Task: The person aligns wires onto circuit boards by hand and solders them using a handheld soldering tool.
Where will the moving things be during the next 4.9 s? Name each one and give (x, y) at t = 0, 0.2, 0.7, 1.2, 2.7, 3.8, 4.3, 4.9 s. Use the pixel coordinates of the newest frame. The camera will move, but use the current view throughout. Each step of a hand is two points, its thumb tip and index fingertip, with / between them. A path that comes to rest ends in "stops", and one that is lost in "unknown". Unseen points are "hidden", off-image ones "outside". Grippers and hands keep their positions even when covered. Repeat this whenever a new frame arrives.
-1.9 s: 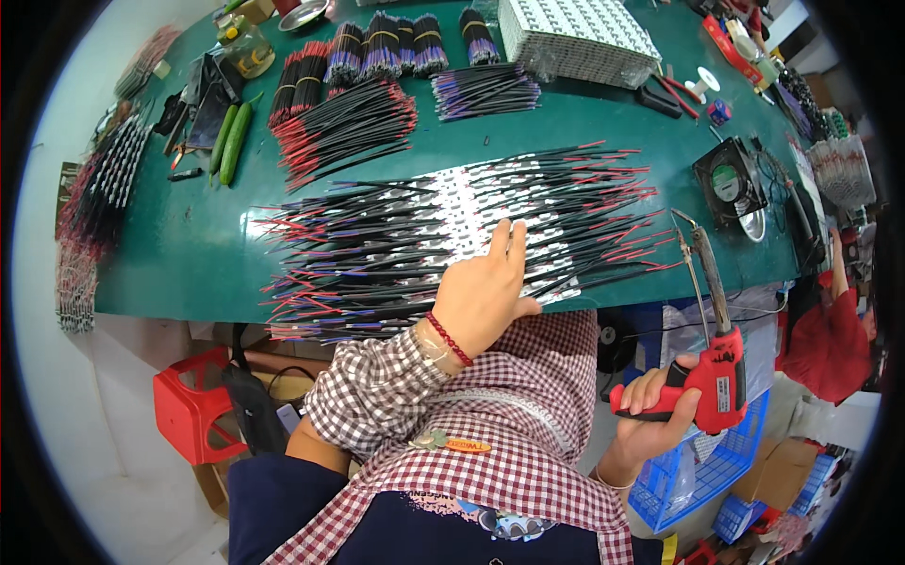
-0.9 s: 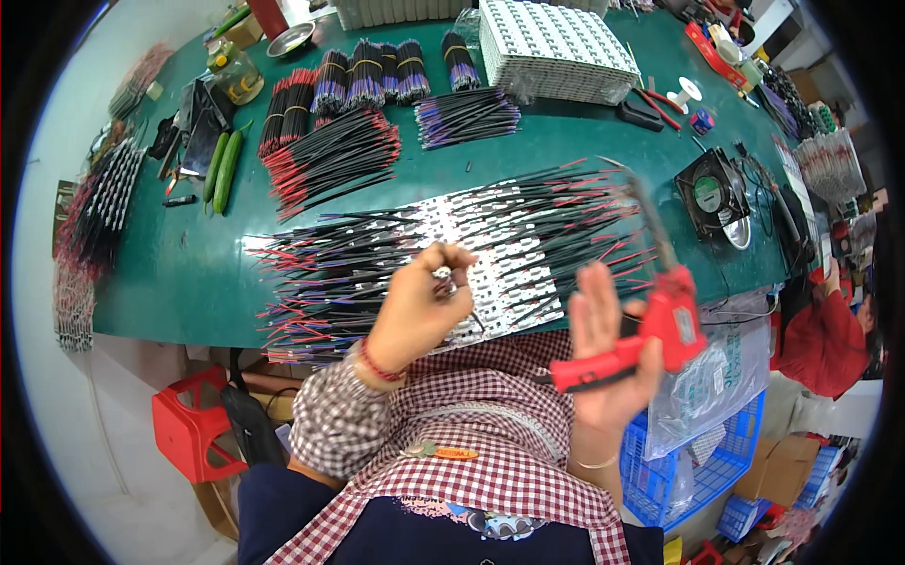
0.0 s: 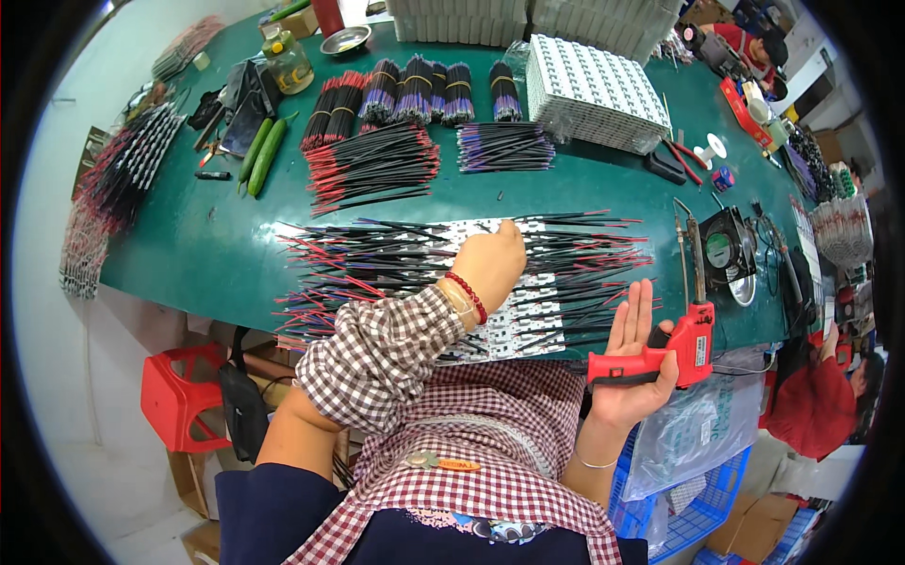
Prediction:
red soldering gun: (689, 343) (696, 350) (635, 274) (579, 243) (564, 303) (565, 306) (562, 311) (560, 316)
few red-tipped black wires: hidden hidden (422, 224) hidden (474, 222) (480, 229) stops
left hand: (499, 257)/(505, 230) (502, 257)/(509, 242) (452, 230)/(442, 223) (516, 201)/(510, 194) (462, 228)/(457, 222) (465, 231)/(461, 225) stops
right hand: (676, 352)/(670, 324) (683, 359)/(676, 329) (615, 286)/(601, 256) (556, 250)/(542, 228) (538, 320)/(536, 316) (535, 324)/(533, 323) (533, 330)/(533, 326) (530, 335)/(527, 332)

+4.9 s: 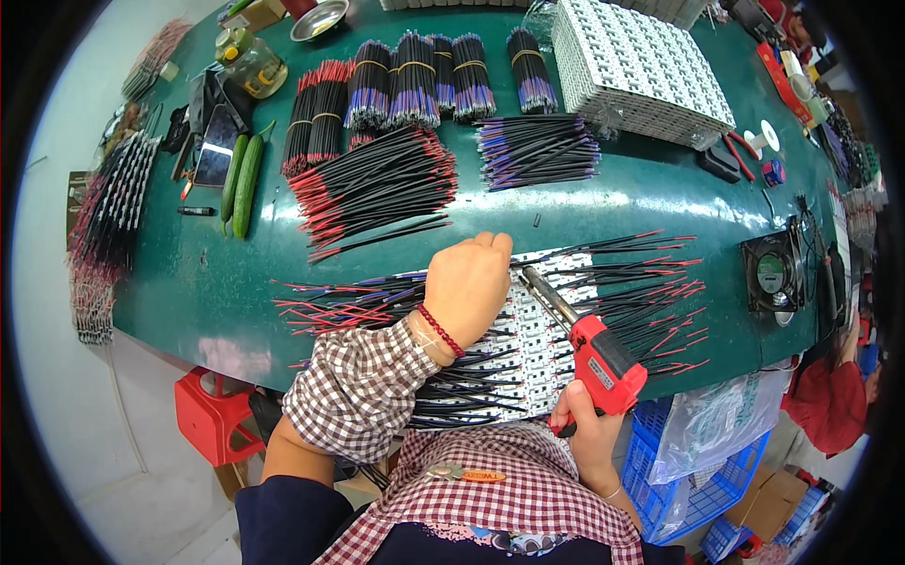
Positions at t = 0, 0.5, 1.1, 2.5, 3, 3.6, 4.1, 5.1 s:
red soldering gun: (604, 363) (640, 385) (624, 385) (612, 382) (596, 381) (606, 384) (603, 384) (606, 373)
left hand: (497, 268)/(495, 261) (505, 270)/(494, 256) (506, 270)/(500, 264) (503, 280)/(500, 275) (500, 278)/(498, 274) (499, 275)/(496, 273) (500, 279)/(498, 275) (465, 277)/(464, 274)
right hand: (571, 386)/(567, 377) (607, 402)/(606, 379) (590, 404)/(590, 382) (576, 401)/(576, 385) (565, 400)/(566, 389) (574, 403)/(570, 403) (570, 402)/(562, 413) (575, 395)/(573, 387)

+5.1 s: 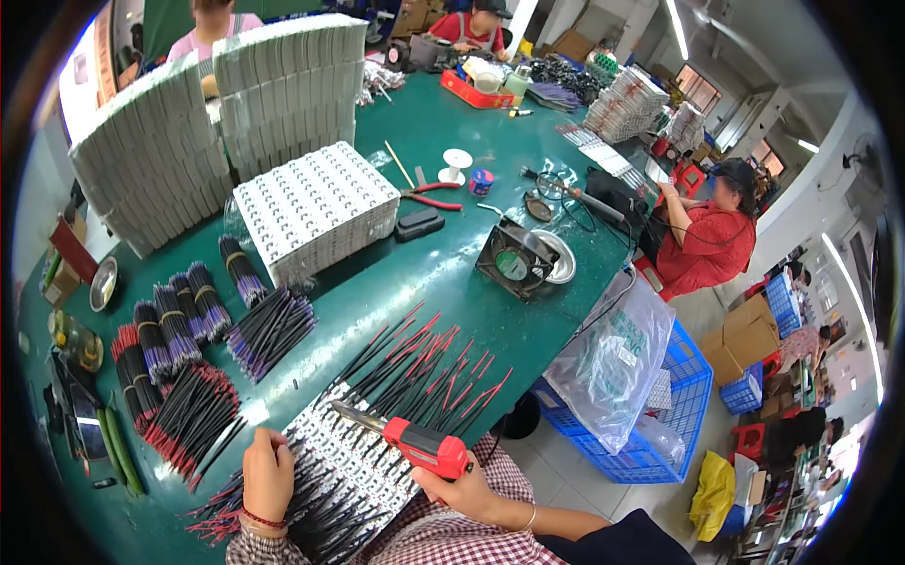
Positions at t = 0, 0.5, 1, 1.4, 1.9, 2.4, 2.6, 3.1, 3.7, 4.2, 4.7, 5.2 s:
red soldering gun: (424, 446) (434, 442) (443, 431) (435, 435) (435, 445) (671, 272) (666, 279) (463, 455) (435, 466) stops
left hand: (281, 449)/(279, 447) (303, 463)/(308, 443) (324, 509)/(321, 505) (319, 471)/(315, 472) (295, 448)/(291, 452) (306, 447)/(302, 449) (301, 449)/(297, 450) (305, 447)/(302, 448) (309, 447)/(306, 444) stops
right hand: (411, 477)/(412, 472) (420, 470)/(421, 468) (427, 460)/(425, 459) (421, 462)/(419, 459) (422, 473)/(421, 471) (638, 279)/(619, 248) (629, 291)/(605, 257) (450, 479)/(442, 465) (425, 487)/(432, 500) (425, 488)/(436, 504) (430, 491)/(425, 481) (429, 490)/(437, 504)

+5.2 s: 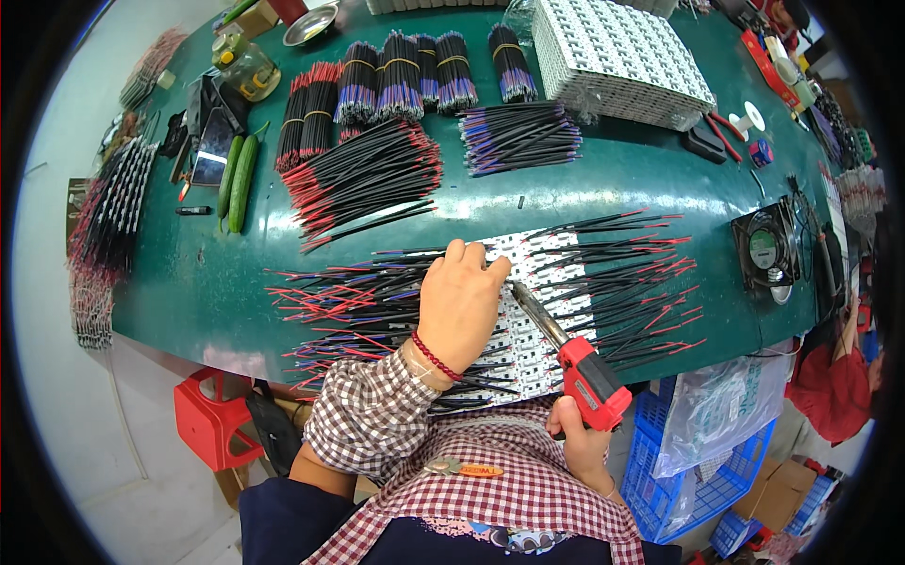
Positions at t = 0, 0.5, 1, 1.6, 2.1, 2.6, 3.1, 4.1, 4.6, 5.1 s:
red soldering gun: (591, 383) (619, 388) (687, 384) (704, 392) (669, 369) (660, 373) (649, 412) (592, 396) (591, 396) (597, 402)
bunch of purple-tipped black wires: hidden hidden hidden (518, 109) (478, 95) (500, 212) (473, 292) (502, 279) stops
left hand: (493, 281)/(494, 279) (483, 291)/(489, 281) (536, 186)/(541, 157) (520, 149)/(522, 132) (489, 105)/(485, 80) (526, 227)/(527, 194) (479, 302)/(465, 293) (496, 291)/(483, 280) stops
right hand: (566, 398)/(558, 416) (582, 404)/(584, 381) (662, 394)/(658, 369) (682, 400)/(679, 376) (648, 387)/(643, 369) (639, 394)/(638, 376) (620, 431)/(618, 393) (563, 412)/(558, 414) (562, 413)/(563, 399) (565, 418)/(568, 398)

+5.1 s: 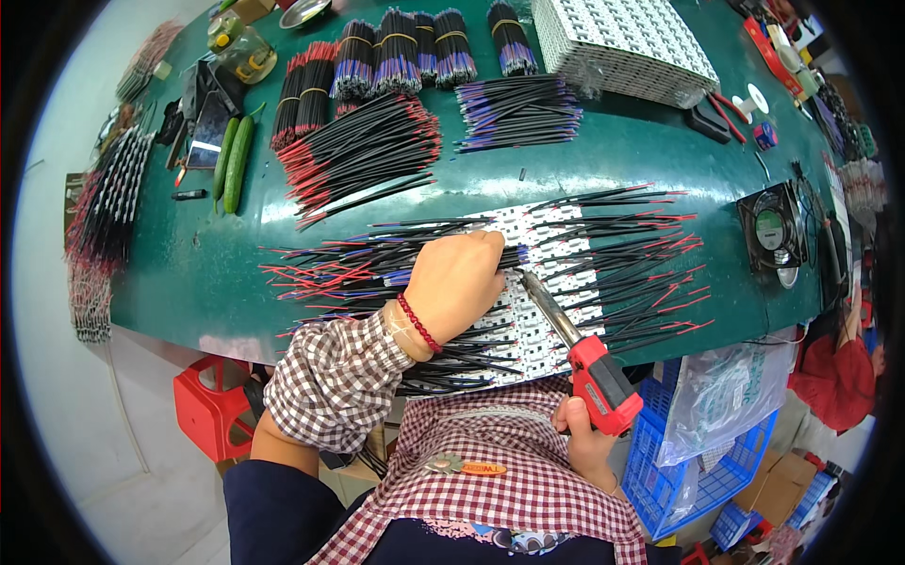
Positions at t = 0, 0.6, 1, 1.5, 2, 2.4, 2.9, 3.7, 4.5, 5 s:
red soldering gun: (602, 384) (598, 387) (607, 393) (621, 407) (599, 398) (597, 400) (581, 408) (586, 406) (604, 407) (599, 406)
bunch of purple-tipped black wires: (508, 256) (511, 262) (512, 264) (506, 274) (508, 276) stops
left hand: (496, 270)/(485, 258) (498, 276)/(487, 264) (496, 278)/(485, 263) (502, 283)/(497, 267) (496, 289)/(485, 275) stops
right hand: (569, 401)/(572, 380) (560, 404)/(559, 400) (572, 410)/(573, 396) (585, 421)/(585, 399) (565, 415)/(557, 419) (557, 418)/(557, 415) (547, 422)/(565, 395) (547, 421)/(565, 401) (560, 423)/(567, 415) (560, 423)/(563, 421)

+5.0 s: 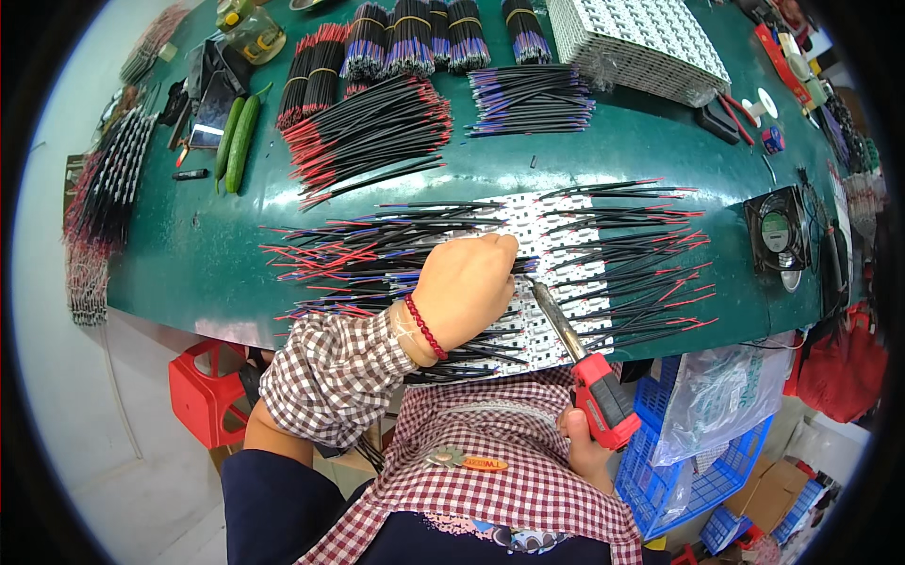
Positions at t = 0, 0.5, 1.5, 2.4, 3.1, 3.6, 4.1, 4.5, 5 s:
red soldering gun: (602, 400) (601, 400) (610, 405) (602, 410) (604, 411) (601, 413) (599, 413) (615, 422) (612, 429)
bunch of purple-tipped black wires: (520, 266) (523, 269) (511, 267) (521, 283) (525, 279) (524, 289) (526, 293) (524, 293) (517, 299)
left hand: (506, 276)/(497, 265) (506, 279)/(499, 267) (505, 275)/(504, 258) (509, 293)/(504, 280) (511, 292)/(506, 280) (510, 298)/(499, 285) (509, 302)/(504, 288) (508, 302)/(501, 287) (512, 305)/(508, 291)
right hand: (562, 416)/(565, 414) (561, 416)/(566, 408) (572, 418)/(576, 400) (561, 426)/(562, 424) (564, 426)/(561, 427) (563, 429)/(562, 422) (561, 428)/(560, 427) (578, 432)/(574, 426) (576, 442)/(578, 427)

